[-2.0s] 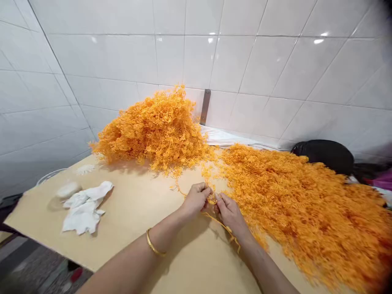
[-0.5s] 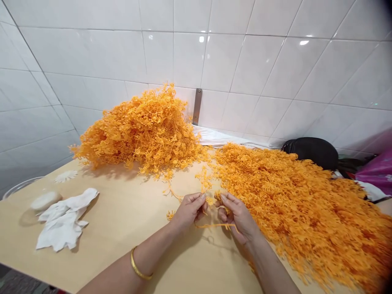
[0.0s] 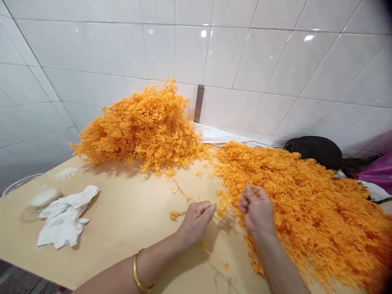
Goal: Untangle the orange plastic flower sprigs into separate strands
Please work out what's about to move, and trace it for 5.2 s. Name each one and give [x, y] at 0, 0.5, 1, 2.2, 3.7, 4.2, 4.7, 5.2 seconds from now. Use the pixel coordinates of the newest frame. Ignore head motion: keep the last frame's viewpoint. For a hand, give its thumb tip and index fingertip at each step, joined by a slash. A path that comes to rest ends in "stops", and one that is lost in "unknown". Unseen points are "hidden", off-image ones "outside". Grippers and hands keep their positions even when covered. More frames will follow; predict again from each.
orange plastic flower sprig: [201, 220] [187, 201] [155, 179] [206, 206] [205, 203] [196, 205] stops
left hand: [216, 204]/[206, 220] [192, 171]/[199, 177] [166, 163]/[166, 166] [214, 188]/[212, 196] [215, 187]/[211, 199] [209, 190]/[204, 201] [212, 192]/[210, 203] [212, 192]/[211, 205]
right hand: [245, 187]/[248, 192] [220, 204]/[216, 198] [167, 209]/[166, 192] [240, 192]/[241, 180] [223, 190]/[220, 196] [245, 181]/[243, 185] [213, 193]/[216, 199] [210, 195]/[212, 199]

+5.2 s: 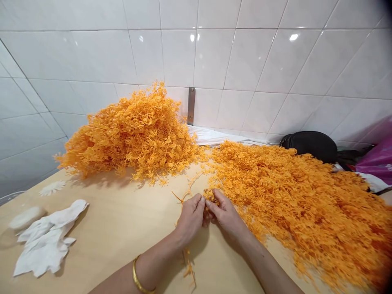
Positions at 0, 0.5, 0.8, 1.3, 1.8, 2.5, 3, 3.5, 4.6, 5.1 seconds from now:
orange plastic flower sprig: [193, 212] [190, 213] [187, 207] [188, 210] [188, 207] [185, 205] [180, 241] outside [297, 276] hidden
left hand: [208, 196]/[208, 210] [205, 197]/[203, 211] [203, 195]/[203, 206] [208, 204]/[202, 216] [207, 203]/[203, 216] [199, 194]/[200, 205] [210, 268]/[202, 288] outside [230, 265]/[217, 213] outside/[295, 262]
right hand: [206, 200]/[209, 204] [235, 185]/[238, 192] [223, 192]/[225, 190] [225, 185]/[230, 193] [216, 189]/[218, 196] [247, 212]/[240, 204] [262, 221]/[255, 199] outside/[301, 277] outside unknown

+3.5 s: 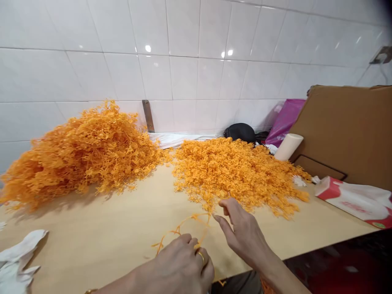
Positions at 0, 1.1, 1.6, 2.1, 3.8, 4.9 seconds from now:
orange plastic flower sprig: [187, 227] [212, 203] [361, 288] hidden hidden hidden
orange plastic flower sprig: hidden hidden hidden hidden [86, 121] [96, 127]
left hand: [204, 271]/[204, 267] [181, 215]/[173, 190] [222, 225]/[224, 203] [213, 207]/[209, 188] [65, 116]/[68, 115] [76, 121]/[78, 119]
right hand: [220, 215]/[217, 204] [235, 205]/[243, 219] outside [341, 238]/[343, 225] [173, 165]/[170, 164] [115, 140]/[112, 144]

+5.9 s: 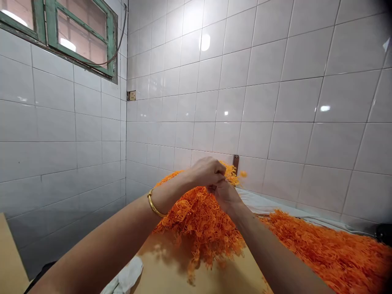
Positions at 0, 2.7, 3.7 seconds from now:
orange plastic flower sprig: [224, 176] outside [193, 288]
right hand: [209, 176]/[210, 179] outside [190, 244]/[189, 253]

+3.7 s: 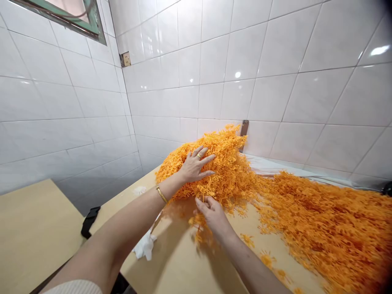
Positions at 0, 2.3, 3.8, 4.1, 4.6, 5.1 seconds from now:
orange plastic flower sprig: [203, 222] [287, 260] outside outside [315, 276] [304, 261]

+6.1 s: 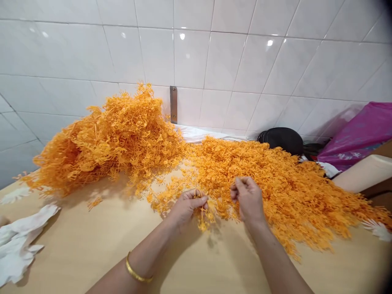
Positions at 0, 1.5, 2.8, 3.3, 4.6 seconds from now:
orange plastic flower sprig: [187, 203] [179, 201] [165, 205] [165, 205] [184, 198]
left hand: [211, 199]/[206, 201] [206, 197]/[202, 197] [202, 192]/[202, 198] [196, 185]/[201, 187] [212, 203]/[213, 197]
right hand: [234, 176]/[237, 182] [230, 178]/[230, 188] [236, 177]/[234, 185] [196, 200]/[197, 195] [210, 190]/[208, 197]

